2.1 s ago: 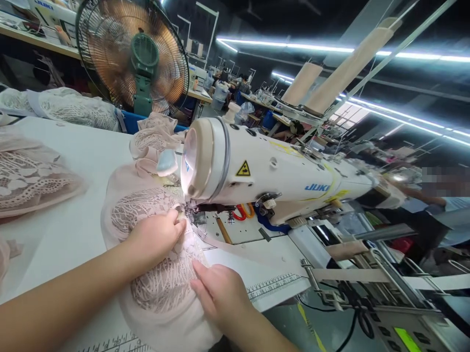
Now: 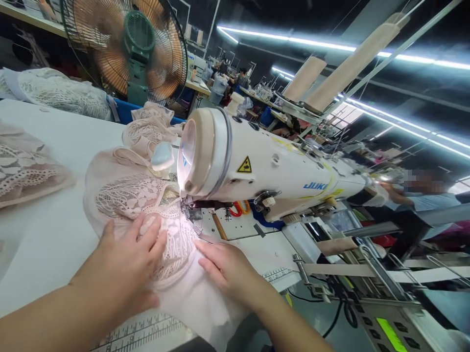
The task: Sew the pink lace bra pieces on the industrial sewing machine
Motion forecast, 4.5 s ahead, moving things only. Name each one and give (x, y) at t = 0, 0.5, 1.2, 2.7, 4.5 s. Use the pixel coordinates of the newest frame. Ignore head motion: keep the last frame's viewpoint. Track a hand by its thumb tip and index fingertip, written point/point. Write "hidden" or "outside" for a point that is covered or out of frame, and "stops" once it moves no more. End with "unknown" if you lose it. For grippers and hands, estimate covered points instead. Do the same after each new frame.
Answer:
pink lace bra piece: (158, 235) (154, 234) (154, 221) (158, 199) (148, 179)
left hand: (151, 289)/(163, 238) (129, 275)/(149, 230) (130, 237)/(144, 207) unknown
right hand: (198, 260)/(191, 252) (196, 250)/(193, 245) (181, 258)/(183, 228) (183, 283)/(188, 243) (186, 271)/(188, 255)

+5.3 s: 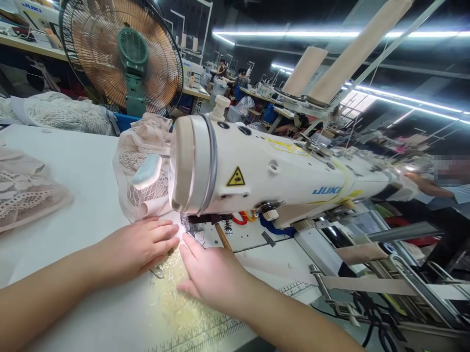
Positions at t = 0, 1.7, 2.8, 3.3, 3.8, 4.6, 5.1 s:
pink lace bra piece: (143, 181) outside (69, 332) (64, 270) outside outside outside
pink elastic strip: (268, 267) (268, 267) (227, 272) (229, 245) (225, 252) (211, 281) (209, 278)
left hand: (166, 251)/(182, 245) outside outside (122, 305)/(144, 283) outside/(122, 321) outside/(129, 323) unknown
right hand: (174, 293)/(182, 248) outside/(127, 328) (152, 286)/(152, 294) (261, 239)/(262, 240) (243, 256)/(239, 258) (135, 308)/(137, 321) (137, 320)/(139, 345)

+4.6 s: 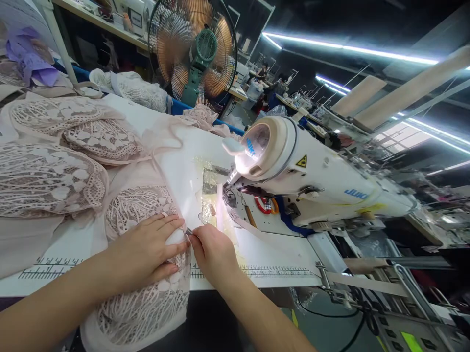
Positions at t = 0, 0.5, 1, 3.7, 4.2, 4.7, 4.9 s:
pink lace bra piece: (143, 244) (142, 243) (141, 241) (173, 207) (172, 214) (171, 221) (167, 219)
pink elastic strip: (250, 235) (252, 231) (251, 230) (242, 220) (256, 238) (248, 231) (242, 224)
right hand: (195, 235)/(194, 244) (202, 239)/(201, 254) (206, 243)/(200, 256) (240, 223)/(239, 224) (276, 249)/(272, 256) (251, 235)/(248, 227) (242, 226)/(241, 232)

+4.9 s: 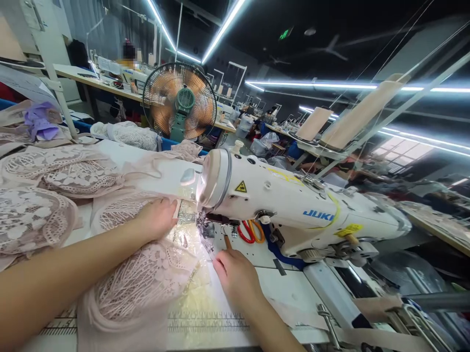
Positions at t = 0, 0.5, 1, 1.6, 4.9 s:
pink lace bra piece: (136, 254) (162, 226) (144, 246) (152, 247) (156, 224)
pink elastic strip: (214, 257) (222, 262) (233, 276) (231, 274) (252, 304)
left hand: (176, 216)/(176, 204) (195, 208)/(199, 200) (187, 221)/(190, 214) (189, 216)/(197, 218) unknown
right hand: (217, 260)/(217, 268) (227, 269)/(227, 280) (236, 286)/(236, 286) (240, 280)/(238, 290) unknown

